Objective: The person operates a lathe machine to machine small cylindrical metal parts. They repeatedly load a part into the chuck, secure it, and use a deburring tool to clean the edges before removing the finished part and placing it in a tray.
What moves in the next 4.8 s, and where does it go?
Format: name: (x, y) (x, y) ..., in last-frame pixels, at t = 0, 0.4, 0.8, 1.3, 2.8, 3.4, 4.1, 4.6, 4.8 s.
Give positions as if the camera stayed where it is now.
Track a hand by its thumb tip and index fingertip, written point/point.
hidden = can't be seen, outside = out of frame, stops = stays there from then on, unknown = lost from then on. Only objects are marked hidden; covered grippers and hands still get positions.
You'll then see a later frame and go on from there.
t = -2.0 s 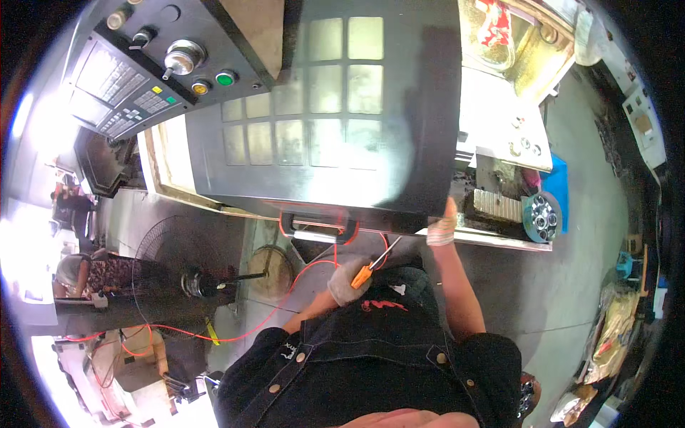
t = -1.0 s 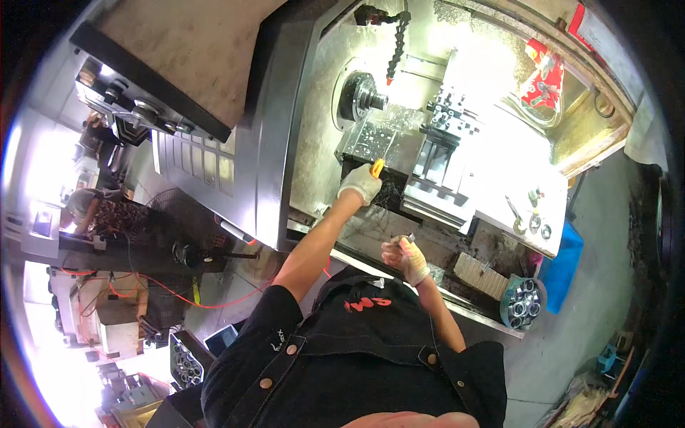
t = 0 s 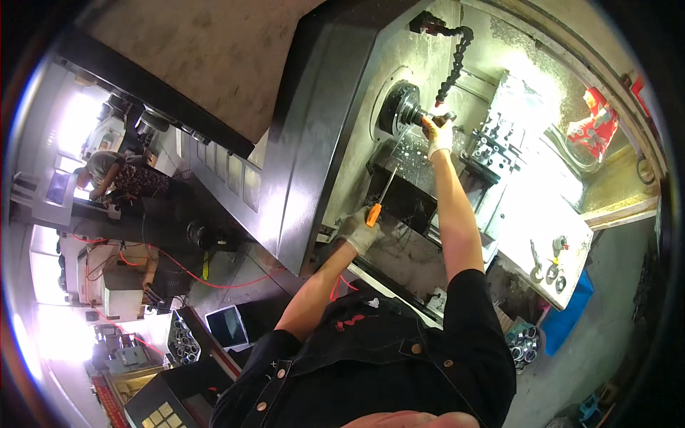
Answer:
orange air blow gun: (374, 214) (384, 208) (390, 195) (389, 198) (381, 209) (377, 211) (383, 217) (373, 229) (362, 237)
small metal ring part: (447, 117) (437, 144) (432, 145) (438, 125) (425, 118) stops
small metal ring part: (426, 120) (429, 152) (427, 157) (430, 146) (426, 138) (417, 148) (412, 142) (409, 139) (410, 136)
left hand: (377, 223)/(372, 213) (383, 217)/(380, 208) (388, 205)/(384, 195) (387, 208)/(383, 201) (378, 219)/(377, 208) (379, 216)/(377, 206) (387, 226)/(384, 216) (377, 235)/(375, 226) (370, 244)/(371, 231)
right hand: (423, 118)/(436, 115) (443, 133)/(437, 139) (433, 139)/(439, 139) (432, 126)/(436, 125) (418, 124)/(425, 116) (423, 131)/(416, 137) (409, 131)/(409, 130) (420, 131)/(419, 129) (427, 132)/(424, 128)

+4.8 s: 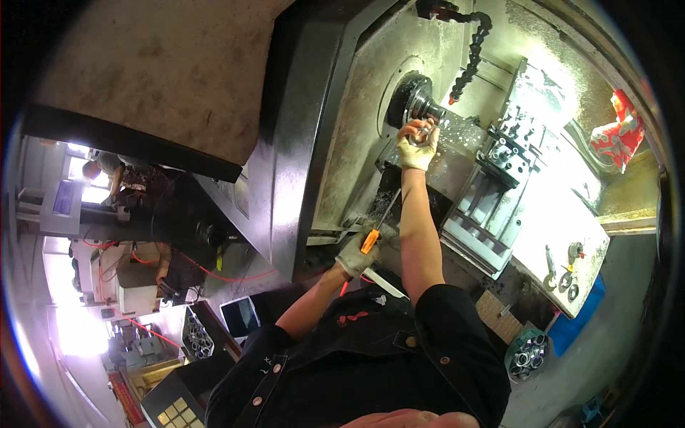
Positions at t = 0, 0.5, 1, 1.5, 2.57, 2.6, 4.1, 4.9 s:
orange air blow gun: (370, 241) (363, 255) (362, 259) (368, 241) (218, 193) (220, 190) (254, 184) (222, 191)
dark sliding lathe door with grid window: (262, 198) (262, 198) (262, 198) (262, 198) (262, 198) (262, 198) (262, 198) (245, 209)
small metal ring part: (437, 111) (437, 111) (437, 111) (436, 112) (433, 112) (434, 112) (421, 127) (421, 127)
small metal ring part: (420, 135) (425, 134) (412, 182) (440, 130) (446, 131) (447, 132) (357, 266) (329, 278)
left hand: (378, 248)/(379, 234) (368, 261)/(368, 250) (369, 264)/(369, 254) (376, 248)/(375, 237) (220, 194)/(217, 173) (222, 190)/(219, 169) (253, 194)/(244, 168) (236, 197)/(224, 179)
right hand: (439, 127)/(436, 123) (442, 124)/(435, 122) (423, 162)/(413, 158) (434, 111)/(442, 102) (452, 105)/(444, 116) (452, 105)/(443, 116) (345, 254)/(343, 247) (323, 270)/(329, 254)

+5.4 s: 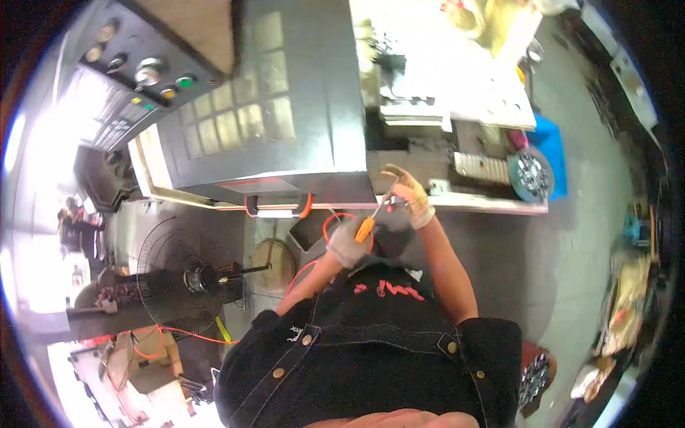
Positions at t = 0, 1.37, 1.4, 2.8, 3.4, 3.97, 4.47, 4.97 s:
orange air blow gun: (365, 229) (431, 326) (429, 327) (387, 243) (438, 330) (325, 391) (239, 415) (321, 383)
dark sliding lathe door with grid window: (262, 112) (351, 101) stops
small metal ring part: (393, 201) (473, 366) (471, 369) (535, 203) hidden hidden hidden hidden
left hand: (369, 236)/(368, 219) (423, 325)/(430, 322) (421, 324)/(429, 321) (384, 250)/(391, 239) (430, 329)/(441, 326) outside (239, 406)/(244, 411) (309, 377)/(315, 382)
right hand: (394, 187)/(389, 167) (480, 371)/(482, 366) (477, 373)/(479, 368) (526, 200)/(534, 205) (380, 353)/(377, 351) (330, 357)/(331, 353) (296, 353)/(300, 353) (243, 374)/(241, 376)

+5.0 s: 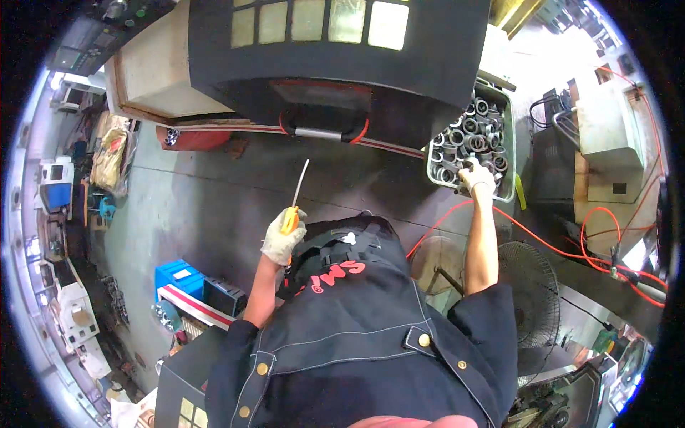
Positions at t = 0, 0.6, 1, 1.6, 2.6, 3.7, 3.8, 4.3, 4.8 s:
orange air blow gun: (290, 219) (297, 193) (287, 164) (246, 170) (303, 79) (285, 65) (281, 61) (283, 37) (292, 35)
dark sliding lathe door with grid window: (326, 37) (326, 37) (326, 37) (306, 13) (178, 32) stops
small metal ring part: (468, 166) (484, 163) (489, 171) hidden (322, 79) outside outside outside (308, 2)
small metal ring part: hidden hidden hidden hidden outside outside outside outside (306, 4)
left hand: (305, 229)/(303, 215) (306, 204)/(306, 191) (288, 175)/(291, 164) (252, 179)/(254, 166) (303, 84)/(297, 84) (287, 67)/(279, 69) (285, 64)/(276, 66) (283, 42)/(278, 45) (288, 39)/(282, 43)
right hand: (464, 172)/(472, 165) (485, 170)/(492, 160) (490, 160)/(485, 160) (474, 112)/(466, 100) (322, 83)/(317, 88) outside outside outside outside/(306, 1)

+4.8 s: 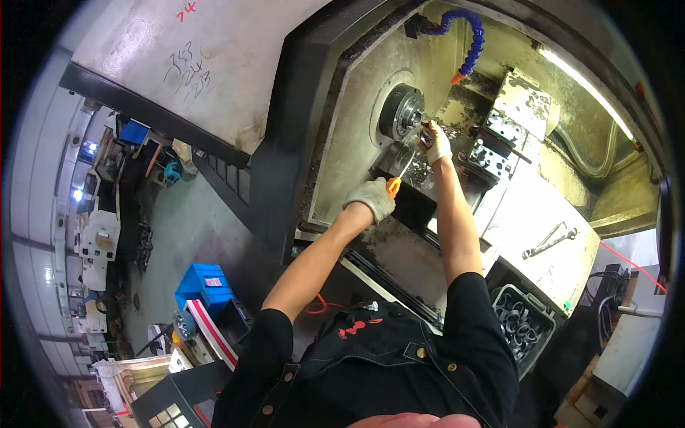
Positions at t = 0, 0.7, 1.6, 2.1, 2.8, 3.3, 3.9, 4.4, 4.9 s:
orange air blow gun: (393, 187) (399, 163) (386, 175) (368, 220) (298, 277) (225, 191) (225, 191) (249, 182) (259, 209)
dark sliding lathe door with grid window: (259, 193) (259, 193) (259, 193) (259, 193) (259, 193) (259, 193) (259, 193) (259, 193) (264, 164)
small metal ring part: (429, 126) (430, 129) (430, 124) (424, 120) (413, 122) (418, 116) (421, 121) (404, 124) (404, 124)
small metal ring part: (425, 138) (425, 143) (428, 139) hidden hidden hidden hidden (378, 216) (310, 275)
left hand: (387, 194)/(380, 190) (394, 173)/(384, 168) (381, 187)/(376, 180) (372, 227)/(365, 215) (316, 273)/(314, 267) (229, 189)/(222, 169) (233, 189)/(222, 167) (256, 186)/(243, 168) (267, 219)/(257, 201)
right hand: (434, 120)/(428, 123) (430, 124)/(428, 125) (422, 124)/(428, 120) (415, 124)/(421, 118) (420, 118)/(426, 122) (426, 113)/(427, 116) (421, 125)/(427, 121) (380, 193)/(377, 188) (317, 260)/(318, 248)

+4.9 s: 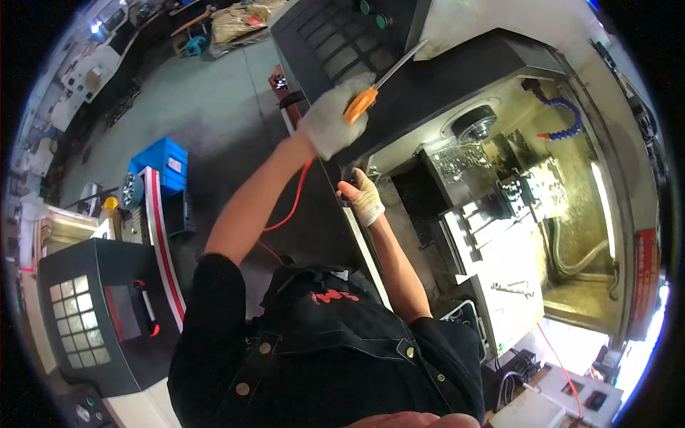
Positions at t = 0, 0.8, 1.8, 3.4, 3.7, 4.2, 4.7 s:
orange air blow gun: (361, 103) (234, 226) (174, 246) (159, 296) (157, 299) (169, 319) (147, 331)
dark sliding lathe door with grid window: (91, 319) (91, 319) (91, 319) (83, 339) (90, 349) (129, 390) (153, 412)
dark sliding lathe door with grid window: (369, 75) (500, 184) (500, 184) (500, 184) (500, 184) hidden hidden
small metal ring part: (342, 194) (345, 277) (162, 182) hidden hidden (127, 322) (133, 330)
left hand: (360, 116)/(366, 95) (237, 233)/(238, 223) (176, 247)/(176, 243) (158, 289)/(152, 296) (158, 293)/(149, 300) (165, 310)/(162, 315) (143, 325)/(150, 333)
right hand: (340, 186)/(343, 177) (352, 269)/(347, 264) (163, 184)/(160, 182) (119, 235)/(117, 235) (112, 248)/(113, 255) (128, 322)/(130, 326) (129, 329)/(133, 332)

